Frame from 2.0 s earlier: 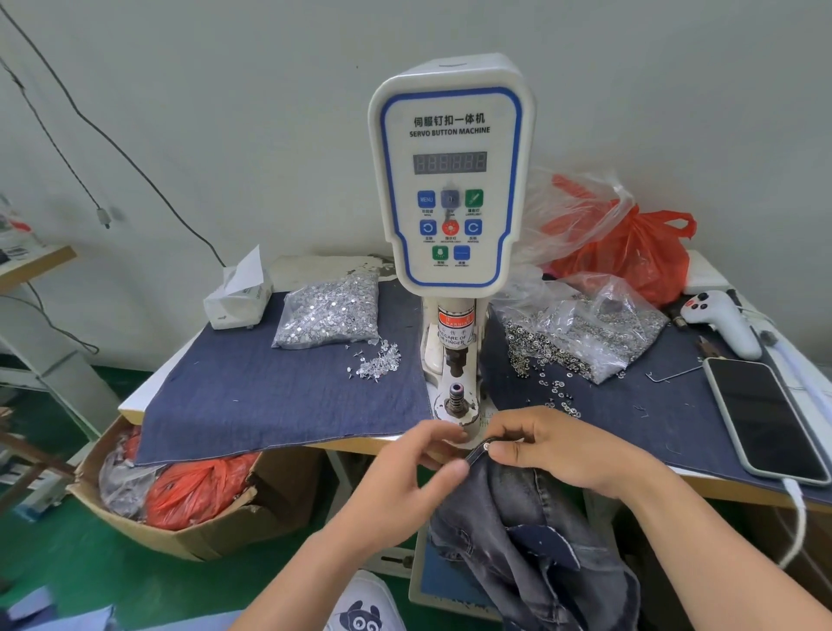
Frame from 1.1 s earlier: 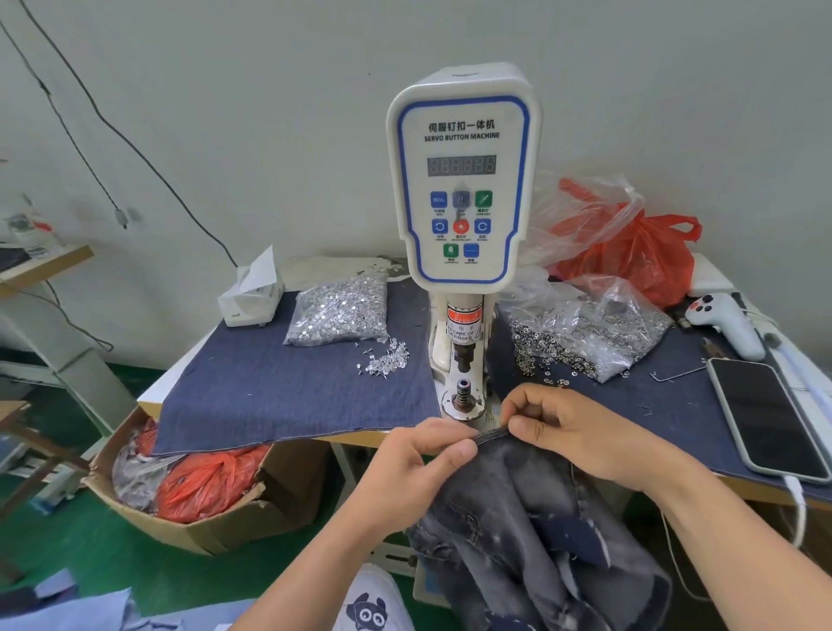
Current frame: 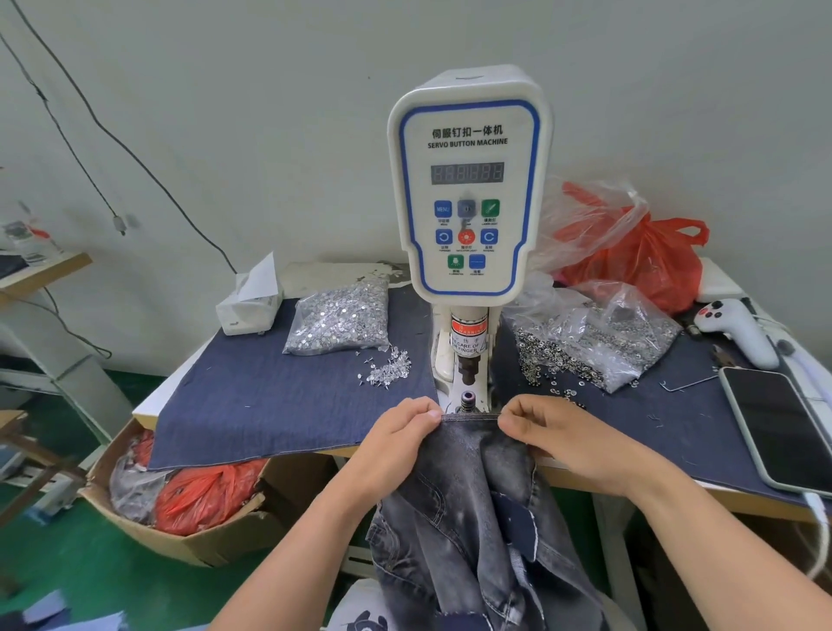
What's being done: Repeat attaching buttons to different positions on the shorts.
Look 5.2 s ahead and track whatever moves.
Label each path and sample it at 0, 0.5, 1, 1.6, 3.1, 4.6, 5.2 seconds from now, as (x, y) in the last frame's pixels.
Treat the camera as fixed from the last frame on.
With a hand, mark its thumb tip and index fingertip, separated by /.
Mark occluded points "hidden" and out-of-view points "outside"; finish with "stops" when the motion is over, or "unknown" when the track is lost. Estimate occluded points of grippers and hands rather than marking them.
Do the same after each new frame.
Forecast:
gray denim shorts: (478, 523) (494, 511) (496, 511) (496, 512) (498, 515) (482, 531) (461, 523)
left hand: (439, 405)/(436, 436) (440, 389)/(441, 415) (440, 391)/(439, 416) (438, 390)/(437, 420) (440, 391)/(441, 420) (456, 446)/(450, 435) (443, 433)/(449, 427)
right hand: (495, 416)/(505, 437) (497, 388)/(497, 413) (494, 387)/(495, 410) (495, 387)/(494, 408) (494, 385)/(505, 412) (514, 430)/(505, 432) (565, 375)/(570, 389)

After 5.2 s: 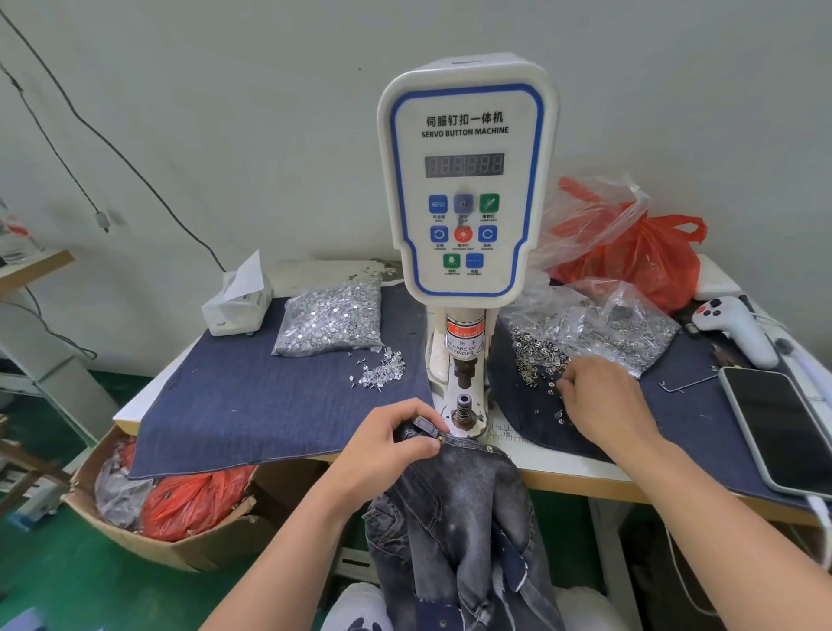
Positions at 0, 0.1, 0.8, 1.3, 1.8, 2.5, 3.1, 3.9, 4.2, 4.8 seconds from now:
gray denim shorts: (458, 533) (456, 532) (450, 536) (449, 537) (450, 537) (450, 542) (450, 543) (503, 552) (526, 549) (526, 560)
metal ring button cap: hidden hidden (492, 388) (480, 386) (483, 385) (471, 384) hidden hidden hidden hidden
left hand: (439, 439)/(445, 432) (437, 441)/(444, 434) (441, 443)/(447, 436) (441, 446)/(448, 436) (441, 446)/(448, 436) (441, 447)/(449, 438) (442, 447)/(448, 435) (384, 390)/(385, 395) (354, 381)/(347, 380) (412, 377)/(415, 375)
right hand: (564, 376)/(568, 390) (570, 366)/(572, 378) (498, 390)/(492, 388) (489, 386)/(482, 387) (487, 385)/(484, 389) (463, 388)/(462, 392) (483, 391)/(469, 396) (489, 456)/(507, 469) stops

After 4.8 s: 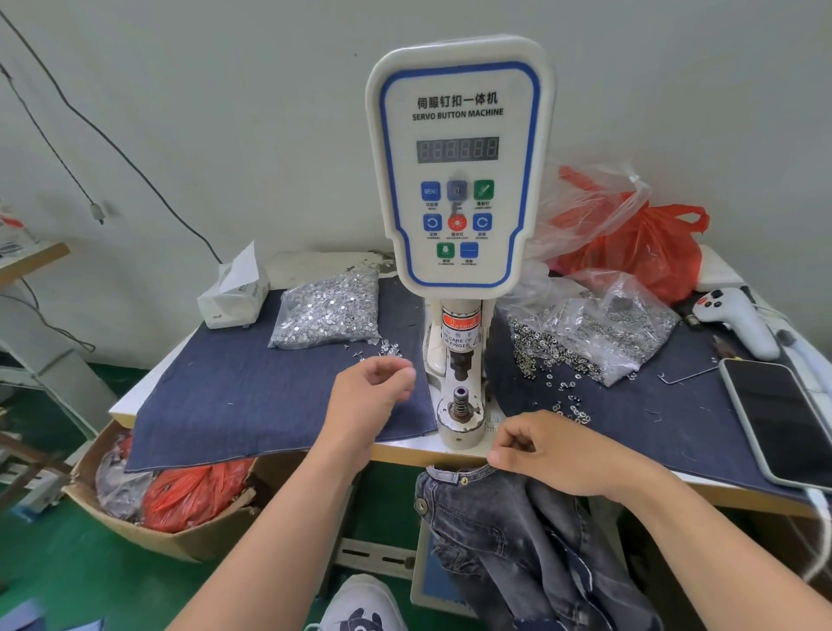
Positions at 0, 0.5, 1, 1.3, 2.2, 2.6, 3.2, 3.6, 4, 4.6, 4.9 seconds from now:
gray denim shorts: (523, 553) (524, 554) (522, 557) (525, 558) (534, 569) (525, 566) (488, 513) (499, 508) stops
silver button stud: (411, 366) (450, 378) (463, 385) (463, 387) (461, 395) (461, 395) hidden hidden hidden hidden hidden
left hand: (409, 370)/(411, 368) (449, 385)/(445, 374) (461, 384)/(463, 384) (455, 386)/(463, 384) (481, 477)/(469, 470) (470, 471)/(465, 478) (443, 391)/(442, 412) (443, 383)/(444, 407) (439, 381)/(439, 409) (431, 372)/(435, 386) (432, 371)/(438, 387)
right hand: (484, 452)/(502, 465) (485, 452)/(501, 463) (482, 454)/(502, 465) (484, 454)/(503, 467) (487, 484)/(489, 475) (501, 482)/(503, 472) (484, 384)/(505, 415) (487, 378)/(500, 411) stops

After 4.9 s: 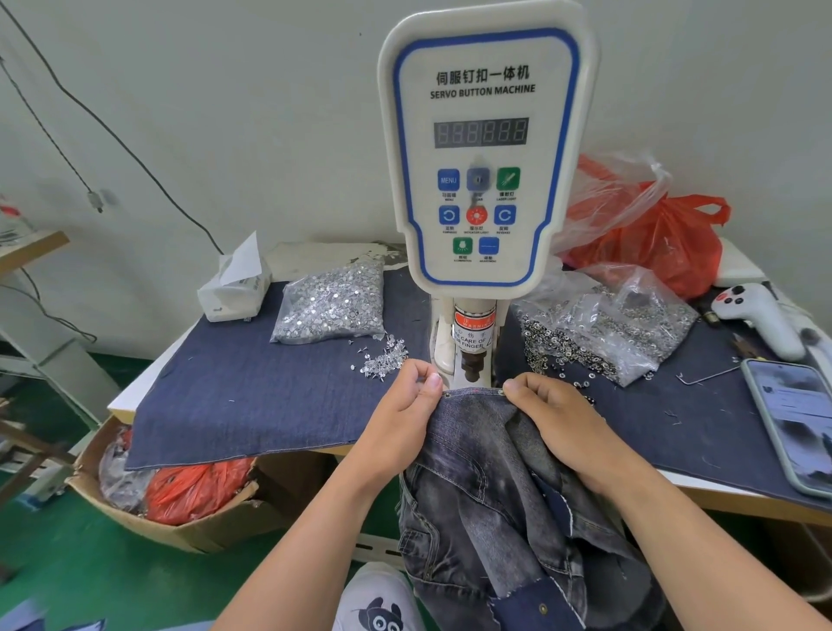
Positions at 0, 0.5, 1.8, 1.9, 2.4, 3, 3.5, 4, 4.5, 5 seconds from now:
gray denim shorts: (510, 514) (511, 510) (512, 522) (504, 528) (466, 538) (465, 544) (528, 525) (458, 548) (512, 548) (464, 561)
left hand: (441, 370)/(447, 388) (442, 371)/(446, 390) (438, 401)/(450, 409) (434, 421)/(444, 411) (405, 439)/(408, 415) (448, 424)/(461, 404) (416, 438)/(403, 448) (435, 399)/(436, 407) (455, 497)/(432, 434) (449, 470)/(464, 454)
right hand: (502, 380)/(515, 412) (502, 380)/(513, 412) (490, 407)/(509, 426) (495, 413)/(510, 430) (534, 443)/(496, 435) (491, 418)/(483, 390) (545, 405)/(528, 385) (473, 488)/(461, 461) (489, 432)/(478, 425) (512, 454)/(504, 462)

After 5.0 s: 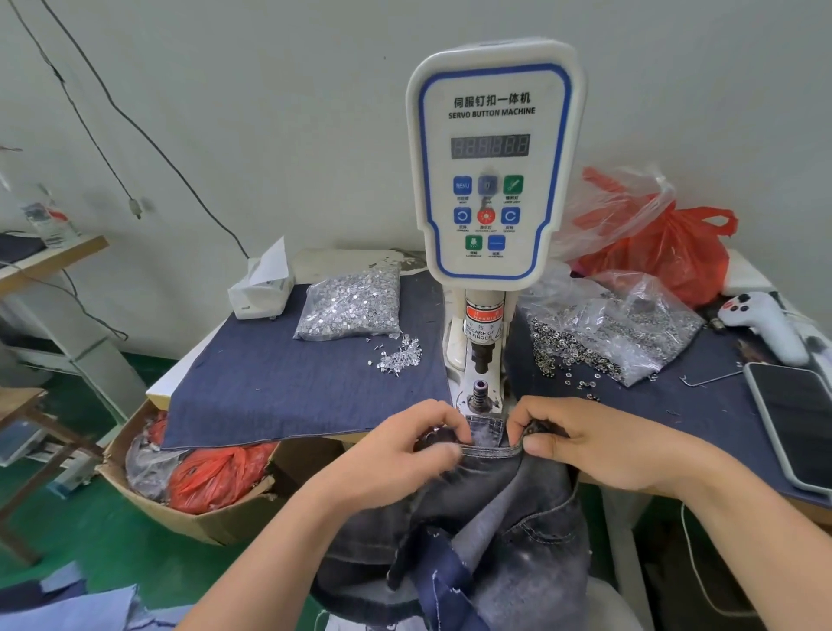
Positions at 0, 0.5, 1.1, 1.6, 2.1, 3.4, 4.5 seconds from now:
gray denim shorts: (471, 533) (448, 530) (429, 521) (433, 525) (428, 534) (422, 537) (461, 545)
metal ring button cap: hidden hidden hidden (540, 351) (493, 365) hidden hidden
left hand: (459, 452)/(472, 438) (441, 421)/(428, 439) (429, 405)/(403, 410) (430, 401)/(404, 408) (431, 401)/(405, 412) (449, 406)/(416, 435) (426, 465)/(443, 455)
right hand: (518, 439)/(509, 445) (564, 362)/(551, 364) (557, 359)/(552, 364) (543, 349)/(540, 357) (491, 367)/(494, 378) (510, 385)/(497, 404) (513, 472)/(526, 480)

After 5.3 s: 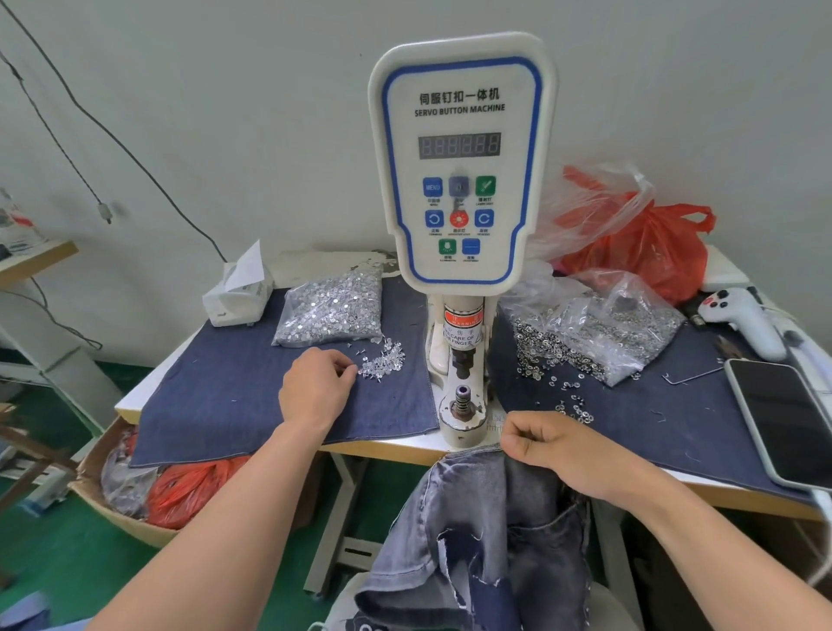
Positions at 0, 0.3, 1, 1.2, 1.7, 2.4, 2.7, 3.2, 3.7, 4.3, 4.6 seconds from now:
gray denim shorts: (484, 540) (485, 544) (487, 548) (487, 548) (488, 550) (489, 550) (486, 552) (472, 564) (493, 564) (466, 532) (471, 513)
silver button stud: hidden (375, 355) (467, 382) (467, 383) (467, 383) (463, 391) stops
left hand: (350, 363)/(353, 366) (370, 358)/(374, 353) (463, 387)/(468, 378) (462, 387)/(470, 379) (463, 384)/(476, 378) (458, 388)/(465, 373) (436, 422)/(458, 420) (473, 477)/(459, 464) (455, 472)/(427, 483) (437, 415)/(423, 433) (445, 400)/(405, 416)
right hand: (500, 440)/(522, 459) (498, 439)/(521, 461) (499, 439)/(521, 459) (499, 439)/(522, 460) (498, 439)/(520, 460) (496, 440)/(518, 461) (494, 444)/(509, 469) (494, 437)/(507, 459) (512, 474)/(497, 463) (503, 414)/(493, 425) (489, 396)/(473, 396)

